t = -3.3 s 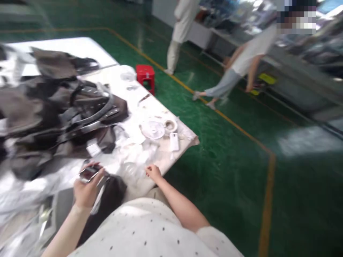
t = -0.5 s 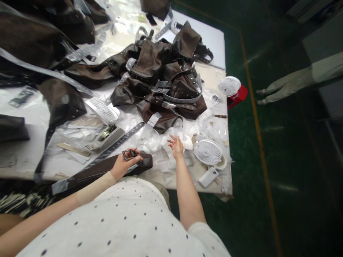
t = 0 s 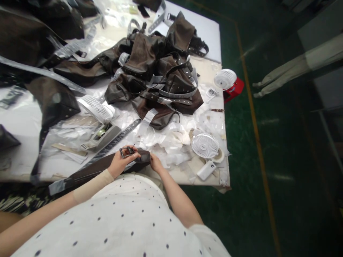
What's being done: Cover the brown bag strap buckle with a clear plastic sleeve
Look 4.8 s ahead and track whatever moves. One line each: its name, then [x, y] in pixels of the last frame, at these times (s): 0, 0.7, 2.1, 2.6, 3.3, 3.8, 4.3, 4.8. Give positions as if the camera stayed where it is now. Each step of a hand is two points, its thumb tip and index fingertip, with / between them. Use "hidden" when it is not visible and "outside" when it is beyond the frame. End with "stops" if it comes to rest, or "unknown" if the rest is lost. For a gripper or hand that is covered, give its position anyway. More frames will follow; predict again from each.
brown bag with buckle strap: [101, 168] [100, 170] [104, 165] [89, 174] [89, 180] [83, 183] [130, 182] [97, 180]
clear plastic sleeve: hidden [157, 152] [172, 127] [146, 158] [180, 136] [174, 138] [190, 135] [185, 138]
left hand: [139, 154]/[136, 151] [141, 156]/[137, 153] [154, 149]/[153, 142] [140, 149]/[141, 144] [147, 157]/[147, 145] [155, 149]/[153, 151] [162, 154]/[163, 151] [160, 154]/[163, 157]

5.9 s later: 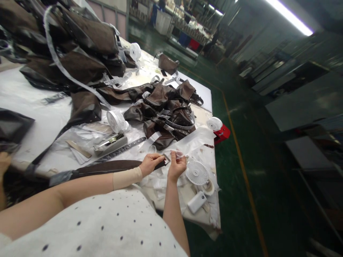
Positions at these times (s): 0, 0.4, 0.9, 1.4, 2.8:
brown bag with buckle strap: [114, 167] [113, 167] [111, 167] [108, 167] [106, 167]
clear plastic sleeve: [189, 143] [183, 139] [173, 151] [164, 159] [152, 153]
left hand: [165, 157]/[166, 162] [167, 160]/[167, 164] [162, 160]/[163, 158] [155, 159]/[156, 160] [152, 167]/[151, 158]
right hand: [173, 151]/[176, 151] [173, 152]/[175, 152] [167, 158]/[171, 153] [157, 165]/[164, 156] [151, 168]/[148, 164]

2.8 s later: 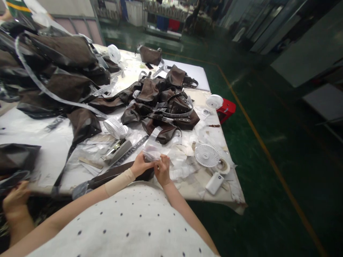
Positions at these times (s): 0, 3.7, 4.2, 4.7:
clear plastic sleeve: [154, 149] hidden hidden [140, 182]

